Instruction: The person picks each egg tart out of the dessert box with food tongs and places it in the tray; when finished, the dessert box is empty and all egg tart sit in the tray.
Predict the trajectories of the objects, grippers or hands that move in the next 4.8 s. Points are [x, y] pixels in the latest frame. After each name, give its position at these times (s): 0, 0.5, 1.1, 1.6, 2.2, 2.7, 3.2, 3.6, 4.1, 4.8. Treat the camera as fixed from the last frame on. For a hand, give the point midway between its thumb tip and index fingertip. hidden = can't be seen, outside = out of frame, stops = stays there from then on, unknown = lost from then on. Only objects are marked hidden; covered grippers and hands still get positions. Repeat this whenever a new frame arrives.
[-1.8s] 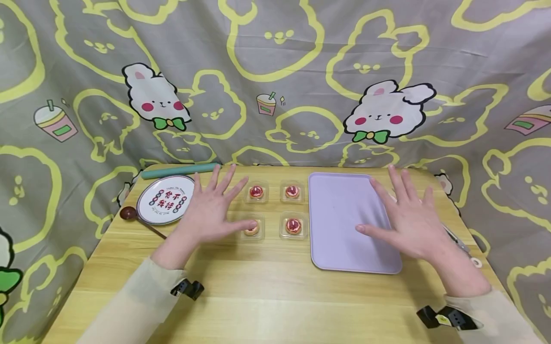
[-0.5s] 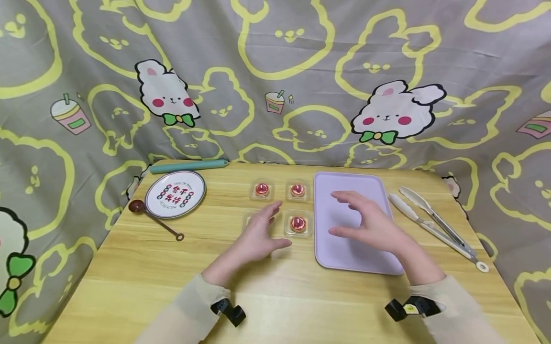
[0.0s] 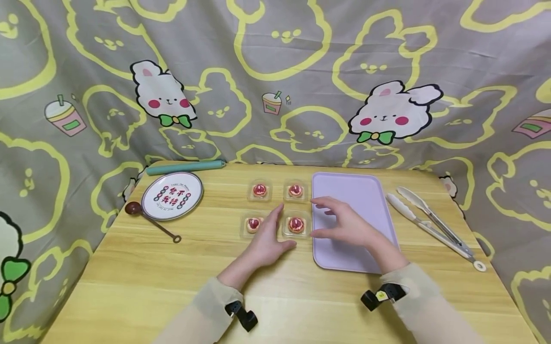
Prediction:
right hand: [311, 218] [297, 219] [297, 225] [296, 226] [296, 227] [299, 223] [302, 216] [303, 222] [308, 229] [309, 226]

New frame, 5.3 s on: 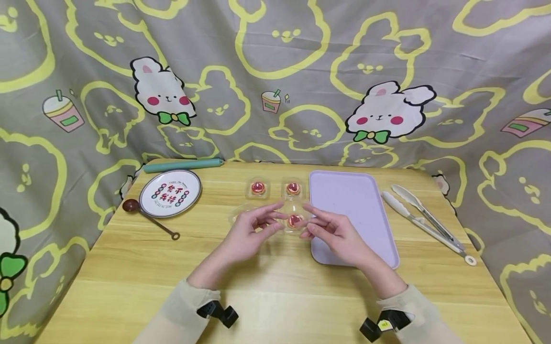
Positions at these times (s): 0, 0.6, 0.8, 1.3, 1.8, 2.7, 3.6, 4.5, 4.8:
clear plastic dome lid: [294, 216] [296, 220] [297, 222] [296, 228] [295, 238] [295, 251] [295, 245] [292, 249] [292, 249]
left hand: [284, 215] [286, 221] [286, 224] [287, 230] [287, 237] [286, 253] [285, 247] [243, 221] [237, 221]
right hand: [307, 217] [310, 223] [309, 223] [306, 228] [302, 241] [302, 254] [303, 249] [301, 231] [292, 223]

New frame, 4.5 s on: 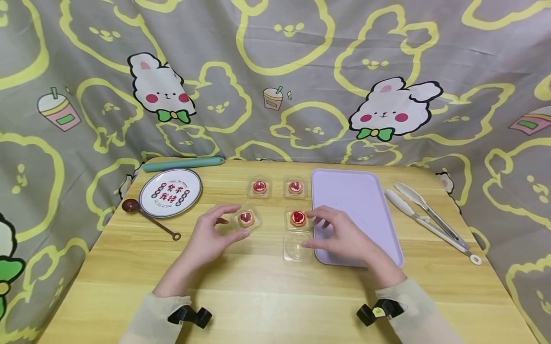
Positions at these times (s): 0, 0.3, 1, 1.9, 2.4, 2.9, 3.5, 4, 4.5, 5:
clear plastic dome lid: [246, 218] [246, 218] [253, 223] [253, 223] [254, 225] [254, 225] [255, 224] [256, 225] [263, 220] [276, 214]
dessert box base with egg tart: [246, 220] [246, 220] [254, 224] [254, 225] [255, 227] stops
left hand: [245, 222] [239, 221] [252, 223] [251, 226] [252, 230] [252, 230] [254, 231] [253, 232] [253, 230] [252, 220]
right hand: [304, 231] [295, 223] [276, 216] [258, 223] [258, 231] [257, 230] [259, 229] [260, 228] [265, 221] [278, 216]

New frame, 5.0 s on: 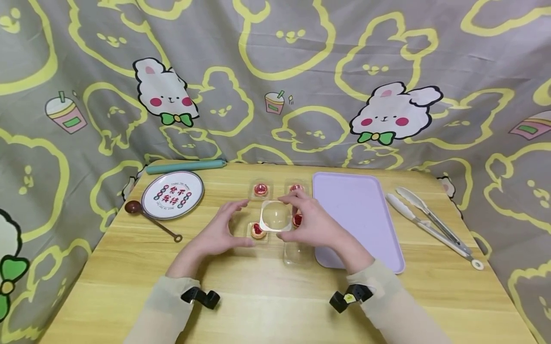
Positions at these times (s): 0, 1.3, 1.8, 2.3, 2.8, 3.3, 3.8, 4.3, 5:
clear plastic dome lid: [276, 216] [284, 216] [288, 218] [288, 222] [285, 228] [263, 243] [258, 258] stops
left hand: [253, 222] [277, 212] [277, 220] [283, 225] [276, 229] [253, 244] [247, 260] [248, 255] [244, 255]
right hand: [278, 219] [299, 215] [302, 217] [300, 223] [294, 230] [271, 247] [264, 261] stops

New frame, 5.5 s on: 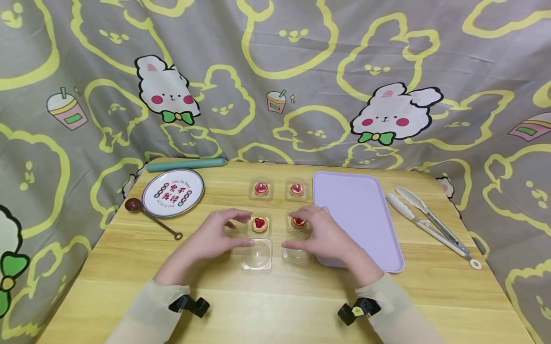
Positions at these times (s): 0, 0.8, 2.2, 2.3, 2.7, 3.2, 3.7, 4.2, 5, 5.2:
clear plastic dome lid: [297, 189] [297, 189] [301, 189] [301, 189] [300, 188] [301, 188] [302, 185] [303, 189] [302, 205] [302, 203]
left hand: [252, 230] [287, 189] [298, 191] [298, 192] [298, 193] [300, 192] [297, 189] [301, 182] [295, 204] [292, 200]
right hand: [286, 232] [312, 191] [306, 189] [306, 189] [307, 189] [304, 191] [309, 187] [310, 189] [313, 206] [315, 204]

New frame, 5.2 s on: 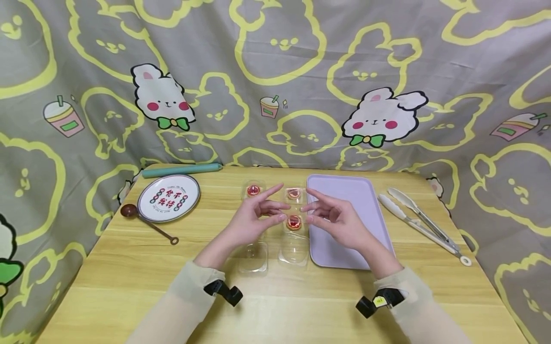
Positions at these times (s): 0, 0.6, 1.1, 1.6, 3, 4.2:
clear plastic dome lid: [295, 204] [296, 211] [296, 214] [295, 218] [260, 224] [224, 258]
left hand: [286, 202] [286, 214] [286, 213] [288, 219] [250, 224] [213, 258]
right hand: [308, 205] [307, 215] [308, 211] [306, 218] [267, 225] [232, 259]

